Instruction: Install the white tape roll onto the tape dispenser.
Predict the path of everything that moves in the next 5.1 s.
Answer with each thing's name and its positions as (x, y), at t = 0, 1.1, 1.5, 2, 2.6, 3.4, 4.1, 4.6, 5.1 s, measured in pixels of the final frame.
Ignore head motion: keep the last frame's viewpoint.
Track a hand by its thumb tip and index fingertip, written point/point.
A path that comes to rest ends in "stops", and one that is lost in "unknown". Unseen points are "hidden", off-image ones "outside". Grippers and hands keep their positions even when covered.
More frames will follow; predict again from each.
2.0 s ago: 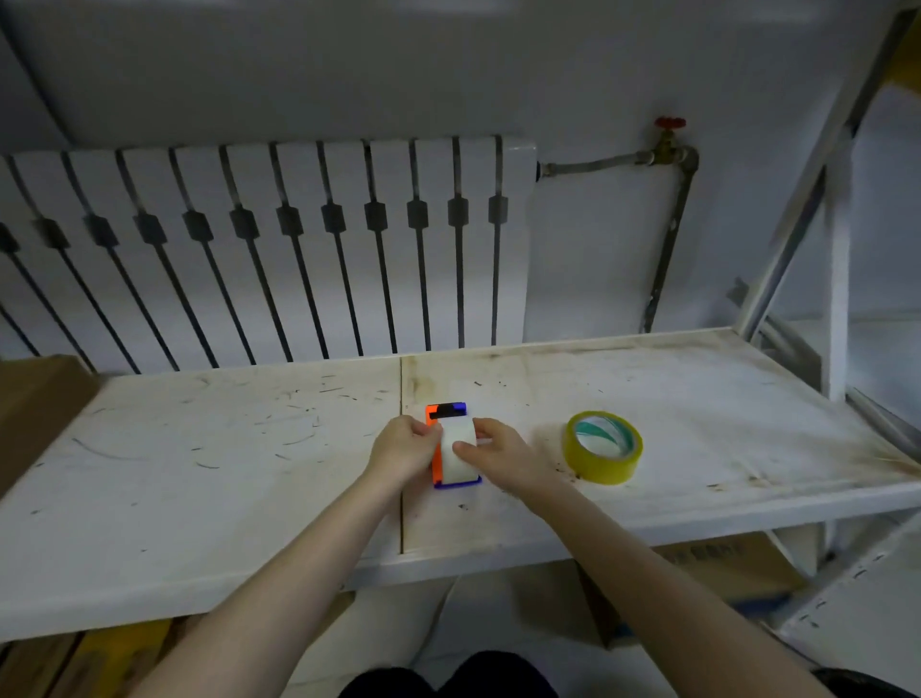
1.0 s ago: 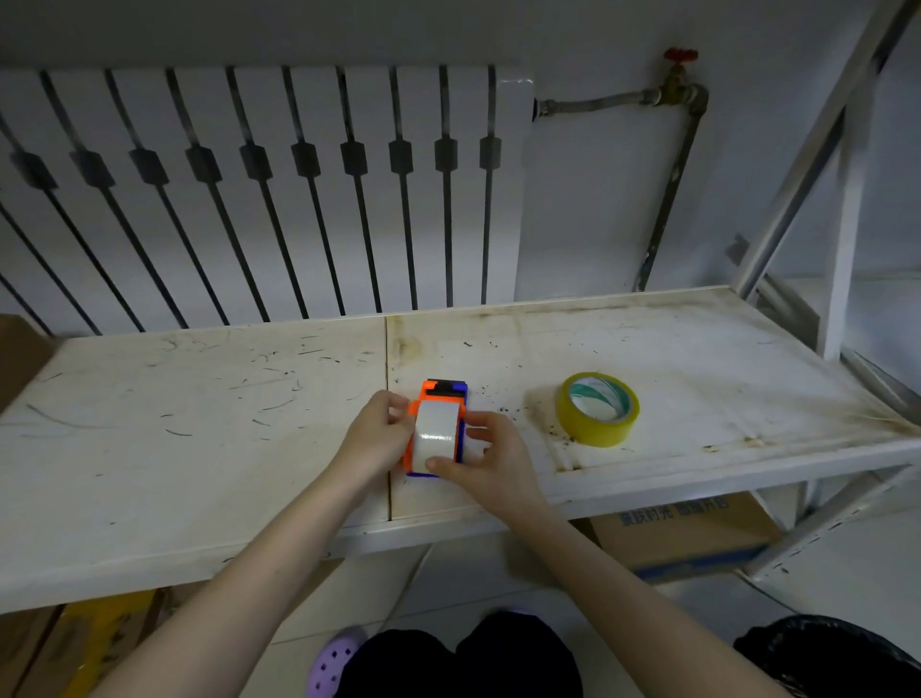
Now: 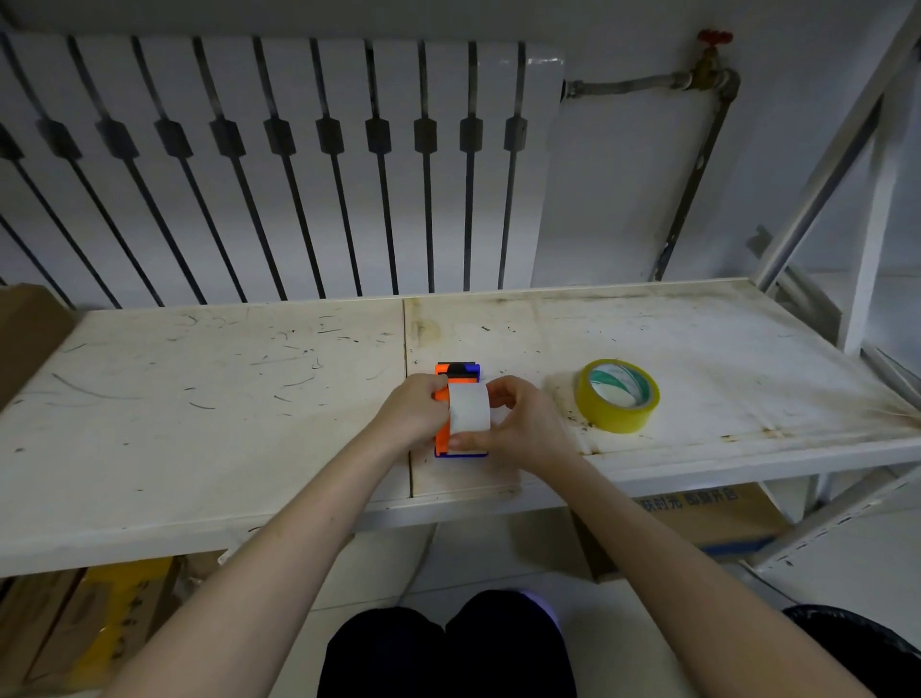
orange and blue tape dispenser: (455, 409) (458, 409) (459, 409) (457, 410) (456, 418) (457, 454) (459, 448) (467, 455) (454, 449)
white tape roll: (469, 414) (470, 413) (470, 415) (471, 417) (433, 424) (437, 453) (437, 432) (440, 439) (437, 432)
left hand: (443, 402)/(456, 399) (443, 409)/(454, 401) (440, 405)/(456, 395) (440, 412)/(438, 382) (406, 395)/(427, 387) (450, 393)/(440, 377) (456, 460)/(440, 385) (452, 455)/(457, 413) (439, 444)/(441, 405)
right hand: (446, 437)/(481, 388) (447, 445)/(479, 387) (452, 441)/(483, 391) (442, 428)/(476, 422) (503, 407)/(512, 389) (494, 417)/(480, 387) (479, 460)/(474, 429) (479, 459)/(476, 432) (437, 456)/(447, 411)

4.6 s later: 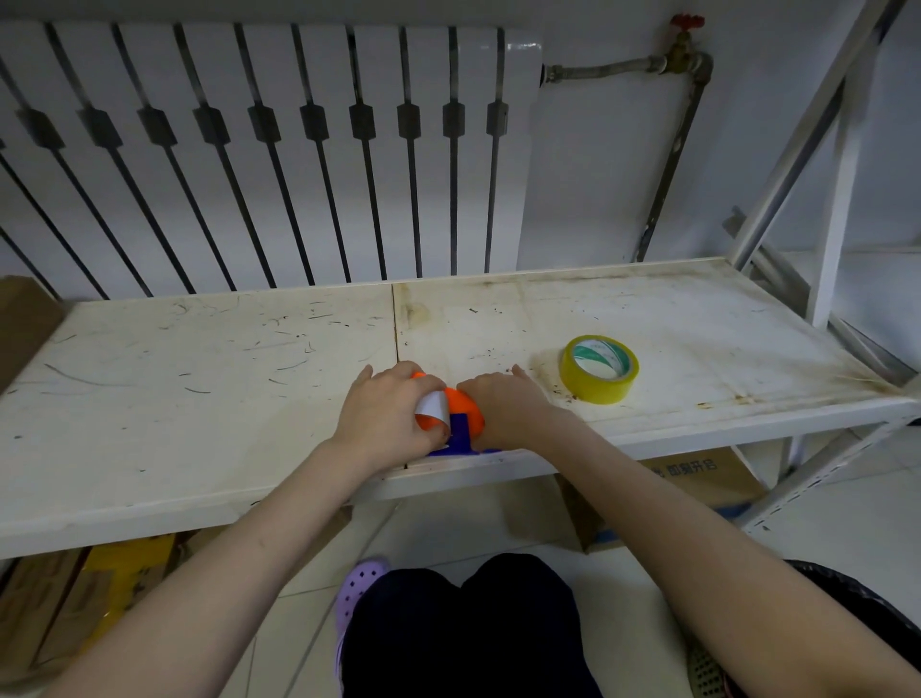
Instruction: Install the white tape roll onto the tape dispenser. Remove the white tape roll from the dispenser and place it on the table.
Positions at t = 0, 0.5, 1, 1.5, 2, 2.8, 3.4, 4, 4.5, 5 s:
orange and blue tape dispenser: (458, 426) (445, 420) (448, 422) (449, 422) (450, 418) (449, 418) (426, 413) (422, 400) (476, 389) (485, 387)
white tape roll: (432, 412) (429, 405) (427, 408) (425, 408) (425, 403) (425, 404) (449, 423) (459, 396) (550, 336) (678, 351)
left hand: (443, 425)/(447, 387) (431, 416)/(432, 380) (436, 427)/(440, 380) (437, 433)/(441, 386) (446, 432)/(421, 367) (444, 428)/(417, 366) (429, 410)/(425, 409) (440, 380)/(437, 378) (480, 377)/(486, 379) (488, 369)/(484, 375)
right hand: (470, 431)/(465, 406) (429, 428)/(438, 386) (427, 439)/(439, 398) (430, 437)/(439, 398) (435, 436)/(440, 397) (434, 439)/(442, 401) (465, 406)/(452, 386) (467, 410)/(485, 397) (578, 346)/(572, 346) (672, 383)/(676, 367)

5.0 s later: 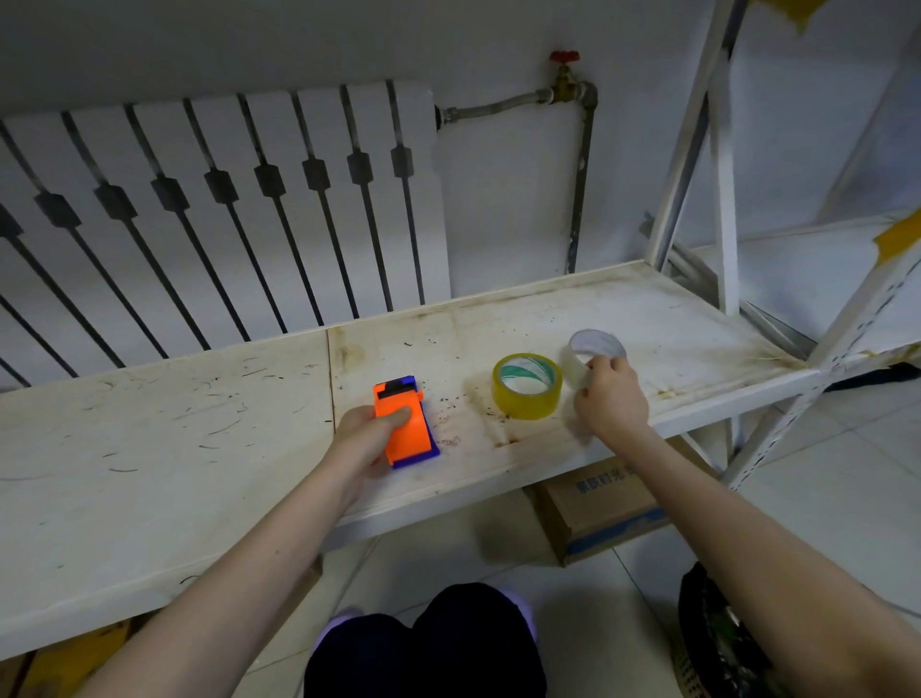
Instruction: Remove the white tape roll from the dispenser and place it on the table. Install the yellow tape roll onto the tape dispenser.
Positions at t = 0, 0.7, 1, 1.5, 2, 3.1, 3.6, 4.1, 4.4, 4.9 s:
orange and blue tape dispenser: (406, 423) (403, 423) (402, 424) (399, 424) (389, 420) (394, 417) (398, 432) (393, 434) (390, 434) (380, 437)
yellow tape roll: (527, 386) (525, 382) (484, 359) (441, 410) (428, 416) (434, 412) (429, 431) (414, 429) (414, 429) (399, 439)
left hand: (407, 405)/(402, 412) (394, 429)/(396, 431) (392, 432)/(390, 433) (387, 431)/(385, 436) (384, 436)/(381, 447) (369, 429)/(381, 433) (375, 431)/(374, 442) (385, 437)/(384, 450) (379, 426)/(381, 447) (378, 420)/(387, 434)
right hand: (592, 390)/(595, 373) (520, 396)/(522, 395) (502, 360)/(497, 370) (462, 398)/(463, 427) (443, 401)/(444, 431) (452, 395)/(440, 406) (438, 414)/(436, 426) (390, 459)/(425, 437) (395, 466)/(423, 427) (416, 470)/(412, 462)

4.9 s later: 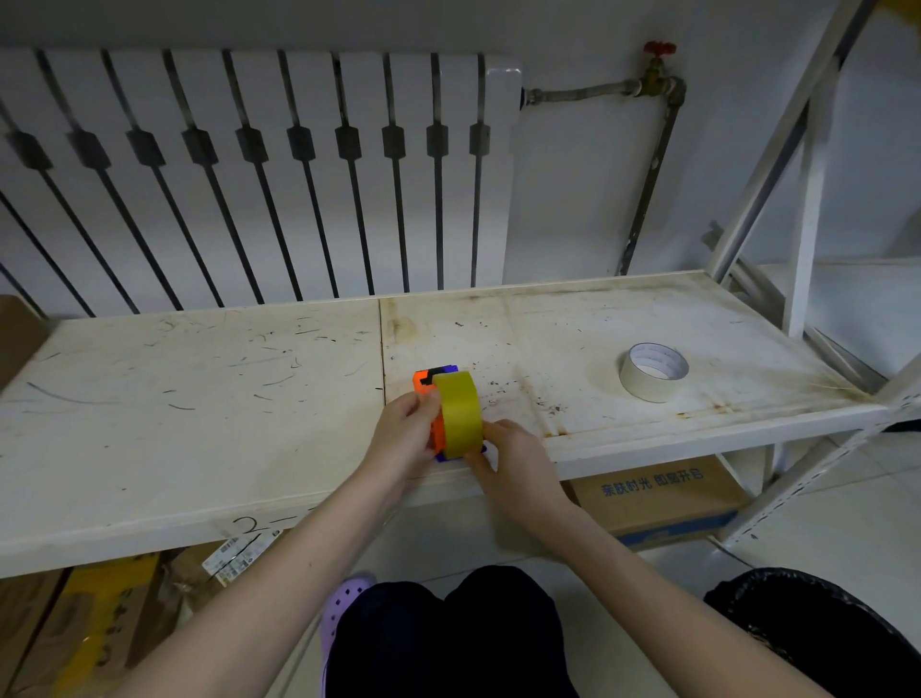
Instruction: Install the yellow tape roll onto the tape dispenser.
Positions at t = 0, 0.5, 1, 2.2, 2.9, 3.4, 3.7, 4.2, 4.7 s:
orange and blue tape dispenser: (440, 410) (454, 410) (458, 409) (459, 398) (458, 403) (451, 418) stops
yellow tape roll: (458, 414) (455, 422) (463, 421) (491, 428) (478, 419) (471, 426) (471, 428) (453, 425) (436, 413)
left hand: (441, 393)/(447, 408) (457, 451)/(458, 420) (477, 458)/(464, 418) (523, 459)/(496, 424) (494, 446)/(482, 420) (472, 451)/(466, 414) (477, 444)/(464, 416) (472, 452)/(441, 420) (463, 440)/(418, 383)
right hand: (471, 448)/(466, 439) (475, 396)/(472, 372) (474, 397)/(477, 394) (515, 406)/(505, 416) (504, 392)/(496, 397) (481, 377)/(479, 370) (489, 366)/(490, 360) (466, 368)/(476, 362) (463, 336)/(478, 319)

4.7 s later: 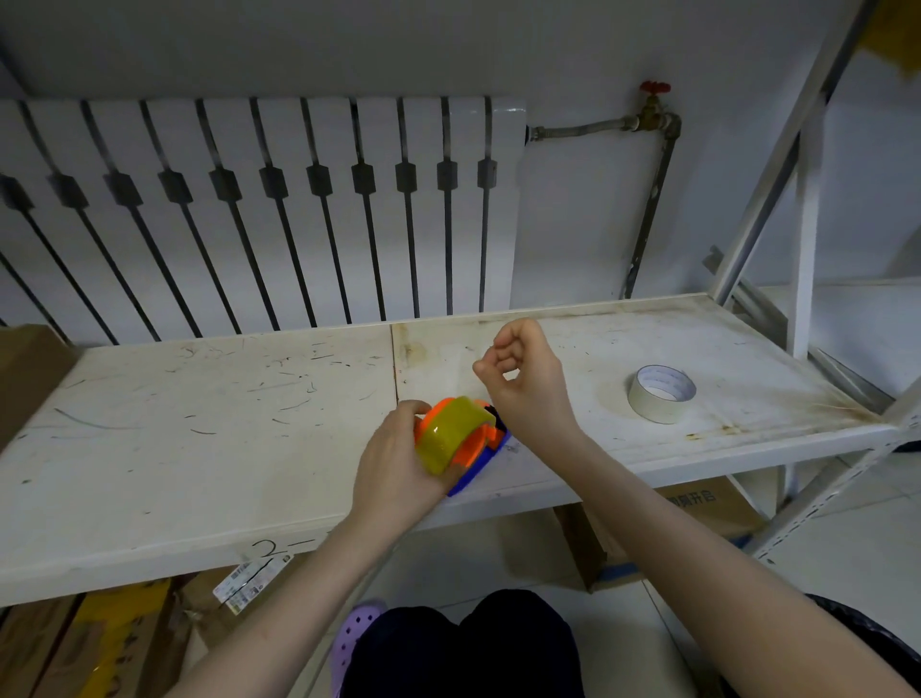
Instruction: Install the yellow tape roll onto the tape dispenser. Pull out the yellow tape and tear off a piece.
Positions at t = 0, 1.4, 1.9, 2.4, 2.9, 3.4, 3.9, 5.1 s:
orange and blue tape dispenser: (466, 445) (458, 460) (468, 465) (471, 463) (471, 469) (478, 467) (468, 462) (430, 467)
yellow tape roll: (452, 436) (437, 458) (446, 463) (448, 460) (443, 469) (461, 465) (453, 457) (400, 468)
left hand: (478, 462)/(434, 406) (459, 445)/(446, 413) (475, 444)/(457, 409) (463, 467)/(422, 433) (481, 444)/(430, 421) (482, 471)/(447, 397) (476, 470)/(433, 387) (435, 453)/(385, 440)
right hand: (478, 361)/(493, 345) (494, 378)/(501, 369) (467, 340)/(483, 330) (504, 323)/(520, 312) (521, 352)/(529, 347) (500, 330)/(506, 320) (461, 336)/(481, 327) (533, 381)/(545, 375)

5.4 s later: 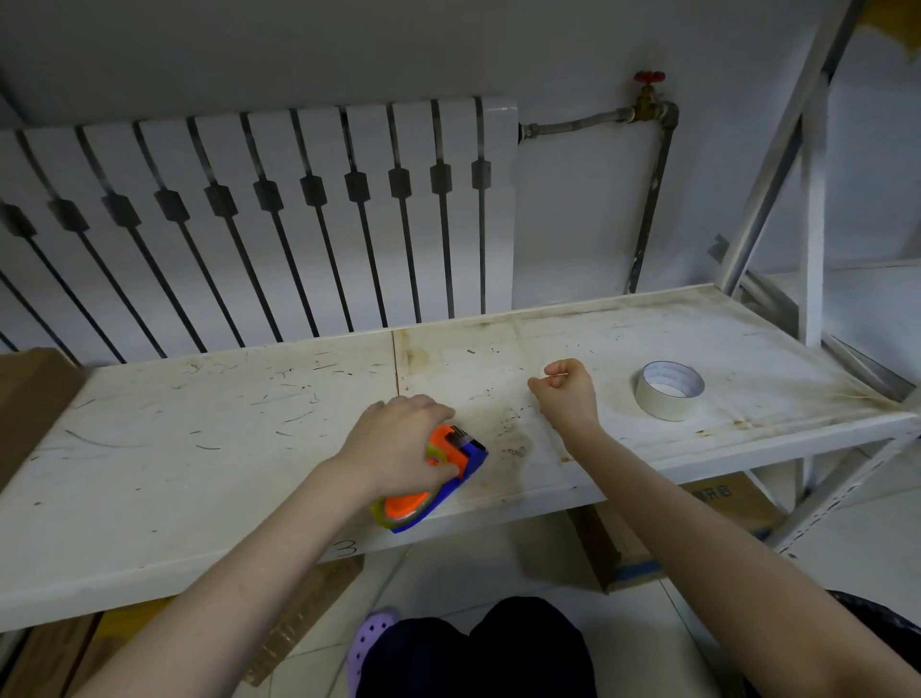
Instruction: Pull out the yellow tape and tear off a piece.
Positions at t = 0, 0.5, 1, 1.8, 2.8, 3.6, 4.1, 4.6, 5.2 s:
yellow tape roll: (404, 489) (408, 508) (405, 511) (402, 497) (404, 481) (402, 481) (406, 482) stops
left hand: (457, 464)/(455, 407) (448, 452)/(460, 454) (449, 452)/(461, 455) (442, 455)/(446, 459) (466, 427)/(443, 410) (449, 439)/(442, 423) (442, 435)/(444, 420) (458, 440)/(444, 419) (468, 436)/(441, 416)
right hand: (534, 380)/(546, 371) (522, 397)/(537, 380) (519, 402)/(528, 381) (507, 392)/(507, 371) (489, 378)/(493, 372) (477, 394)/(489, 369) (454, 386)/(466, 367) (474, 384)/(476, 366) (499, 387)/(495, 369)

